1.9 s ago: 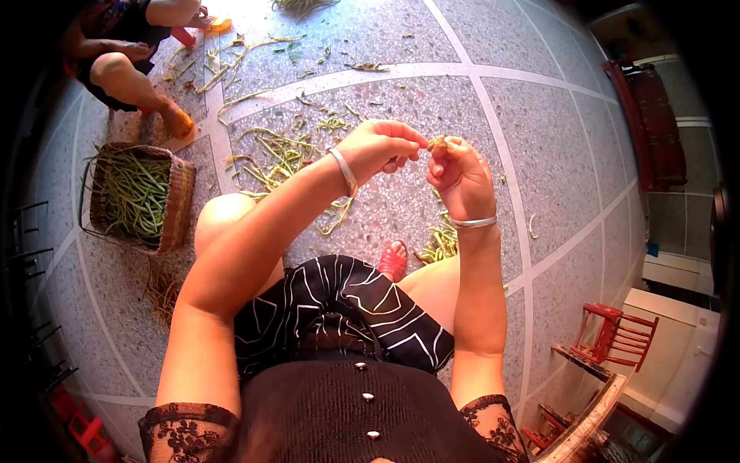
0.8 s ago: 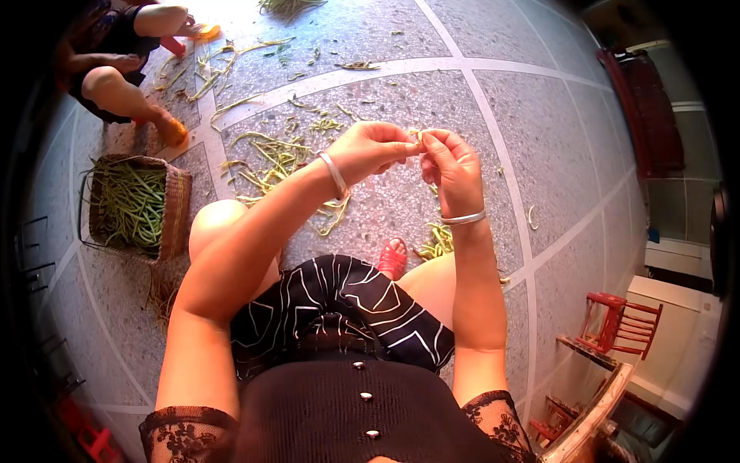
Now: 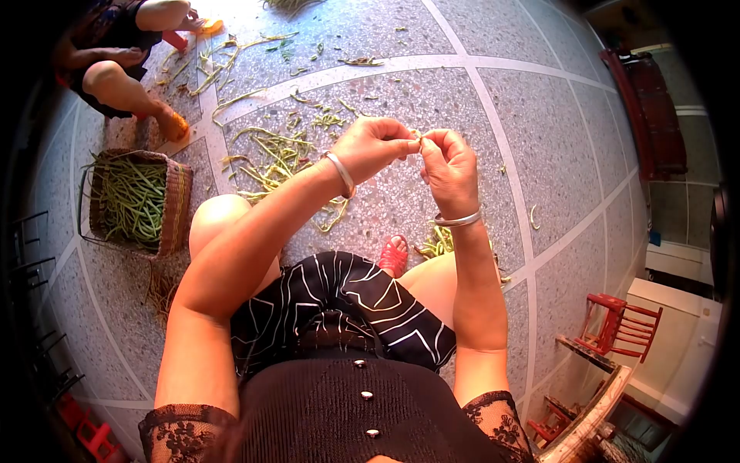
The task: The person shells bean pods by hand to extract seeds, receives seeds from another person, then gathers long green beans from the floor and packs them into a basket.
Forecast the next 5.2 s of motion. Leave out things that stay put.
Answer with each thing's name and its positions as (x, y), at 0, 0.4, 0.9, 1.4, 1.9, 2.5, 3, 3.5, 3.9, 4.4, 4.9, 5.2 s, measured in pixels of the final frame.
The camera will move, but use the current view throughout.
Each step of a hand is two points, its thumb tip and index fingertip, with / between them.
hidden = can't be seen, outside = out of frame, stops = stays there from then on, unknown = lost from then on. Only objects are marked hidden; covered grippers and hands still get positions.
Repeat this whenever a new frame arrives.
thin dried bean pod: (417, 137) (418, 135) (416, 134) (416, 133) (416, 134) (413, 131) (414, 133) (420, 138) (433, 138) (419, 142) (413, 137) (419, 132)
left hand: (419, 146)/(415, 147) (417, 141)/(419, 147) (419, 141)/(416, 151) (412, 136)/(415, 145) (407, 130)/(414, 137) (409, 128)/(415, 137) (411, 130)/(413, 138) (385, 121)/(399, 126) (415, 154)/(416, 146) (416, 152)/(416, 156) (403, 128)/(405, 142) (417, 151)/(415, 159)
right hand: (424, 142)/(422, 144) (426, 141)/(421, 141) (422, 143)/(417, 144) (422, 141)/(418, 141) (430, 137)/(425, 137) (417, 138)/(422, 135) (423, 136)/(424, 137) (459, 127)/(457, 122) (476, 130)/(471, 124) (466, 132)/(462, 118) (416, 149)/(412, 141) (424, 141)/(418, 136)

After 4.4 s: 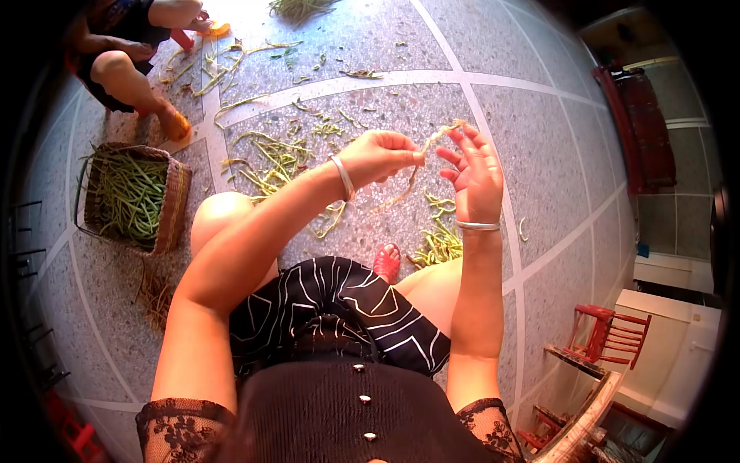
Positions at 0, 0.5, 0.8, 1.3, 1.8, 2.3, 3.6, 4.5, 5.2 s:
thin dried bean pod: (423, 150) (422, 144) (428, 140) (417, 154) (420, 152) (421, 161) (399, 157) (401, 141) (413, 152)
left hand: (420, 159)/(419, 163) (411, 137)/(411, 149) (422, 158)/(420, 165) (417, 154)/(417, 160) (420, 155)/(410, 162) (419, 149)/(418, 164) (398, 127)/(405, 135) (384, 110)/(388, 116) (406, 156)/(399, 158)
right hand: (465, 143)/(462, 130) (420, 156)/(417, 149) (428, 149)/(422, 145) (426, 157)/(423, 151) (425, 157)/(425, 153) (430, 155)/(425, 154) (396, 170)/(390, 165) (395, 170)/(392, 168) (417, 154)/(411, 154)

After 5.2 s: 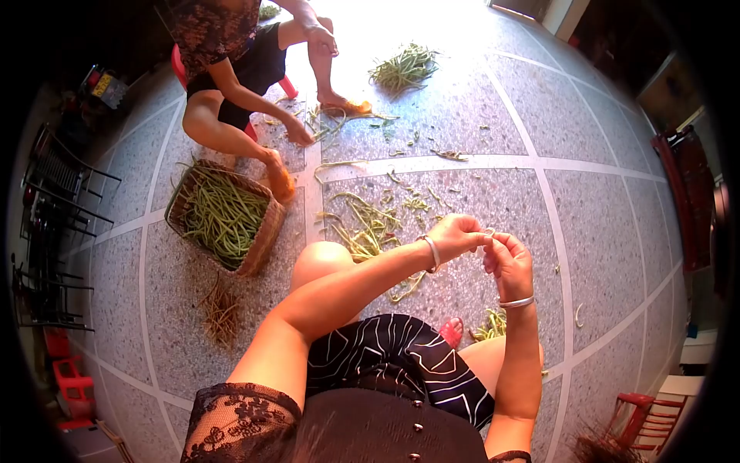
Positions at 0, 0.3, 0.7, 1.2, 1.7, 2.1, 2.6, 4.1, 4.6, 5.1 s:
thin dried bean pod: (489, 235) (485, 233) (482, 232) (487, 231) (449, 249) (377, 321) stops
short green bean piece: (436, 197) (436, 197) (436, 197) (436, 197) (436, 197) (436, 197) (436, 197) (390, 173) (378, 181) (371, 187)
left hand: (486, 240)/(481, 241) (490, 240)/(483, 246) (490, 232)/(488, 245) (483, 238)/(481, 248) (390, 177)/(398, 185) (338, 209)/(344, 210) (361, 220)/(365, 224) (364, 226)/(368, 229) (360, 199)/(364, 202) (369, 199)/(371, 202)
right hand: (495, 240)/(490, 239) (492, 243)/(488, 242) (497, 240)/(494, 239) (491, 240)/(487, 239) (451, 252)/(450, 250) (377, 234)/(377, 231) (424, 209)/(424, 208) (396, 181)/(399, 179) (386, 197)/(387, 195) (378, 200)/(379, 199)

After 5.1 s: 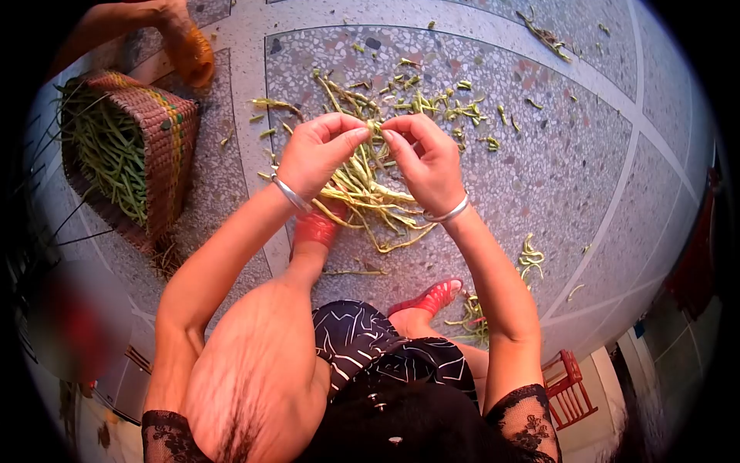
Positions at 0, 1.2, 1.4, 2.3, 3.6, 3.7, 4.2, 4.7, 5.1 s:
short green bean piece: (375, 127) (396, 171) (410, 178) hidden hidden hidden hidden hidden hidden
long green bean: (546, 41) (546, 41) (546, 41) (546, 41) (546, 41) (547, 41) (451, 33) (440, 35) (438, 34)
left hand: (364, 131)/(367, 132) (385, 164)/(373, 175) (387, 169)/(378, 180) (353, 152)/(360, 157) (361, 157)/(374, 154) (352, 159)/(367, 156) (341, 151)/(356, 152) (326, 156)/(341, 157) (334, 157)/(349, 157)
right hand: (389, 140)/(391, 133) (387, 176)/(388, 175) (390, 178)/(388, 178) (454, 104)/(457, 106) (553, 63)/(560, 52) (557, 57)/(564, 47) (486, 15)/(486, 13) outside (469, 55)/(473, 48)

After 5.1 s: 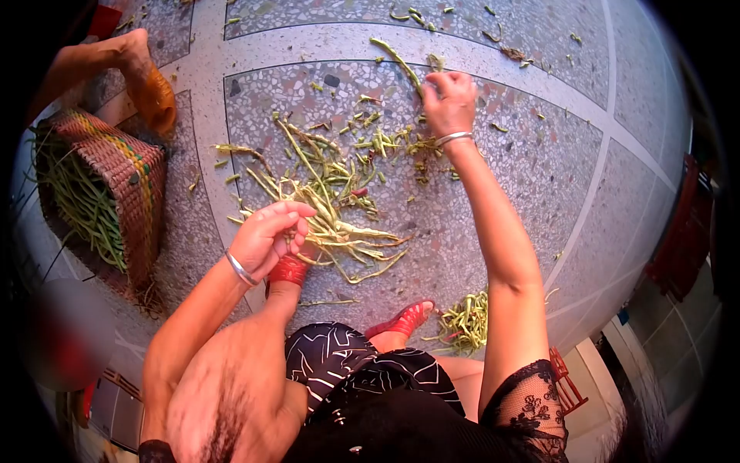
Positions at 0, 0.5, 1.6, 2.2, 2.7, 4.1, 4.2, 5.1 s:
thin dried bean pod: (327, 303) (327, 303) (327, 303) (327, 303) (331, 288) (369, 243) (371, 245) hidden
long green bean: (400, 64) (385, 85) hidden hidden hidden hidden hidden hidden
bunch of pale bean pods: (335, 228) (335, 228) (335, 228) (398, 143) (404, 142) stops
left hand: (295, 214)/(310, 212) (297, 217)/(312, 214) (231, 229)/(244, 221) (229, 223)/(243, 217) (232, 228)/(247, 220) (236, 227)/(251, 219) (243, 230)/(258, 223) (241, 221)/(253, 217)
right hand: (430, 87)/(435, 80) (384, 135)/(384, 132) (275, 292)/(265, 279) (368, 199)/(370, 184) (350, 273)/(342, 259) (368, 266)/(374, 260) (366, 263)/(368, 260) (323, 266)/(319, 258)

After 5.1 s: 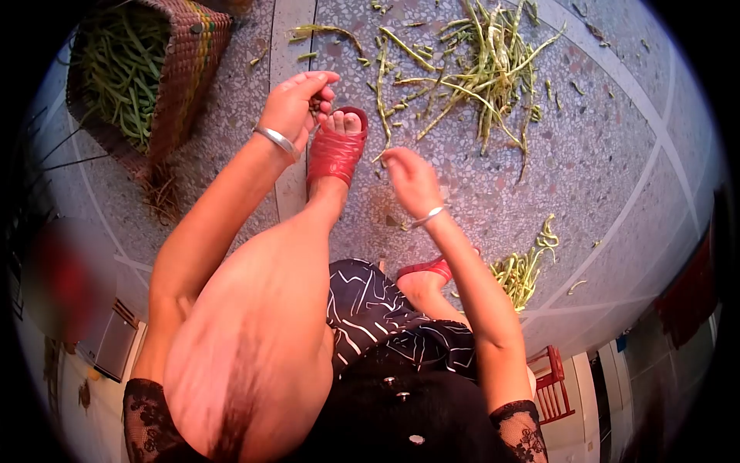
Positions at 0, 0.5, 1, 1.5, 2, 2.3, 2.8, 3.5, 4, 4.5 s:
bunch of pale bean pods: (491, 72) (491, 72) (491, 72) (491, 72) (469, 39) (457, 53) stops
left hand: (322, 77)/(337, 79) (270, 80)/(279, 79) (358, 42)/(371, 43) (344, 52)/(355, 49) (370, 106)/(381, 108) (376, 121)/(384, 120) (379, 150)/(390, 155) (513, 445)/(523, 433) (520, 458)/(536, 458) (530, 460)/outside
right hand: (394, 163)/(389, 155) (445, 100)/(445, 82) (430, 158)/(423, 149) (509, 131)/(509, 119) (474, 73)/(486, 57) (459, 118)/(467, 95) (454, 204)/(452, 186) (530, 447)/(518, 460) (554, 415)/(550, 423) (565, 398)/(559, 405)

